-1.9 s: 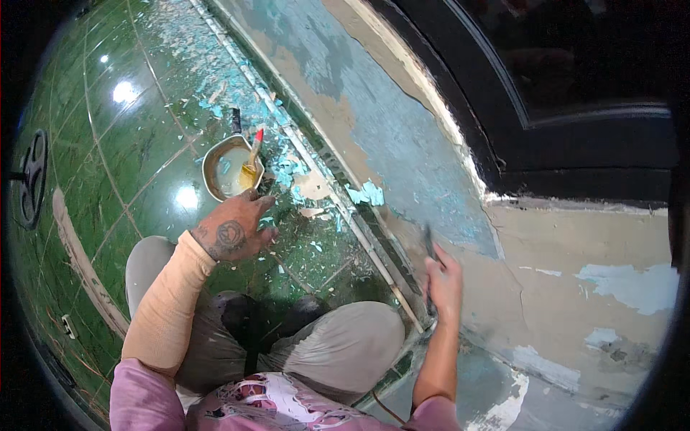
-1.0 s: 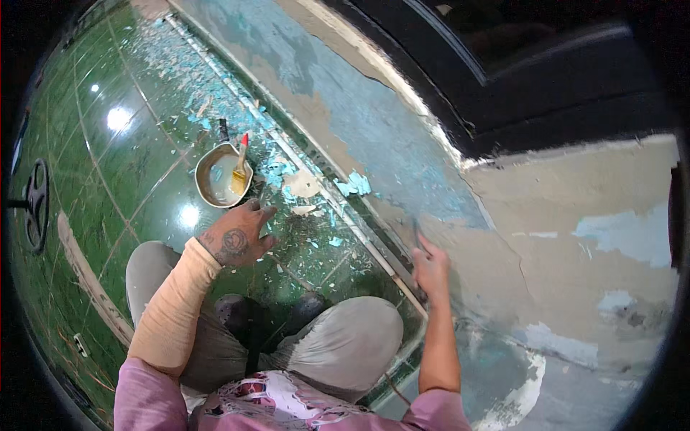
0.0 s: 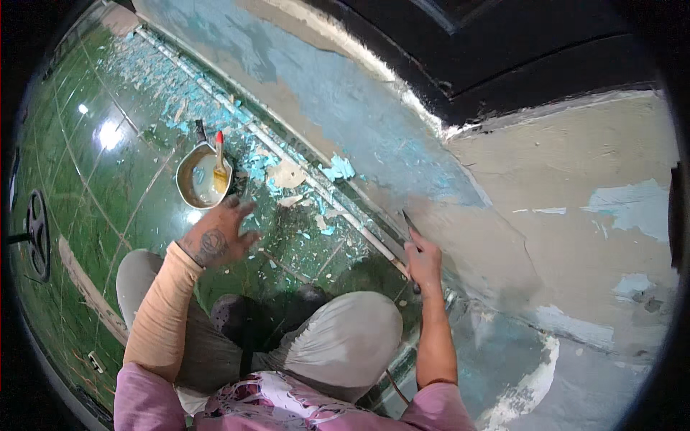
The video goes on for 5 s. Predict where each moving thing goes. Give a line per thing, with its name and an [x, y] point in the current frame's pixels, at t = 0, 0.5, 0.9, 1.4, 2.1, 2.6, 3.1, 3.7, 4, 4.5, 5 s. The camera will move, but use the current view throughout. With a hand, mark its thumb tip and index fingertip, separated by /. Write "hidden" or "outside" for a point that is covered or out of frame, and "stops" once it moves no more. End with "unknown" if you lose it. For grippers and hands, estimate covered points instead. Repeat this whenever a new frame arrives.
paint scraper with dark handle: [411, 235] [402, 230] [397, 229] [395, 222] [389, 220] [375, 229] [387, 226] [401, 220] [363, 186] [384, 203] [370, 198]
left hand: [255, 237]/[254, 205] [254, 243]/[253, 211] [253, 243]/[250, 210] [251, 246]/[246, 214] [244, 247]/[243, 216] [347, 237]/[340, 241] [388, 251]/[381, 219] [414, 249]/[397, 217] [390, 206]/[368, 189] [391, 227]/[375, 199] [381, 221]/[366, 191]
right hand: [413, 246]/[414, 232] [403, 237]/[406, 224] [394, 236]/[399, 224] [392, 230]/[394, 218] [381, 226]/[385, 220] [374, 228]/[379, 208] [552, 241]/[557, 205] [584, 169]/[577, 127] [528, 192]/[500, 161] [496, 181]/[469, 147] [462, 164]/[445, 127]

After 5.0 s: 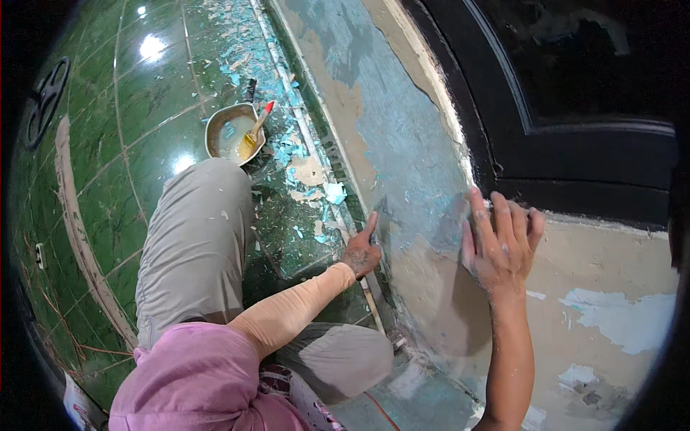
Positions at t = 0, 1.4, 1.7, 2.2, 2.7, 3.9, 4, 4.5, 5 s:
paint scraper with dark handle: [375, 223] [370, 216] [375, 217] [368, 219] [371, 198] [364, 231] [350, 221] [374, 234] [368, 205]
left hand: [377, 247]/[374, 215] [367, 231]/[363, 198] [379, 235]/[372, 203] [368, 235]/[361, 201] [382, 219]/[371, 192] [374, 219]/[382, 219] [350, 208]/[362, 217] [360, 228]/[354, 221] [275, 144]/[271, 127]
right hand: [478, 226]/[481, 192] [454, 217]/[467, 186] [459, 212]/[470, 182] [458, 211]/[471, 182] [458, 207]/[473, 177] [406, 244]/[410, 232] [378, 248]/[374, 232] [367, 257]/[382, 232] [365, 230]/[377, 213]

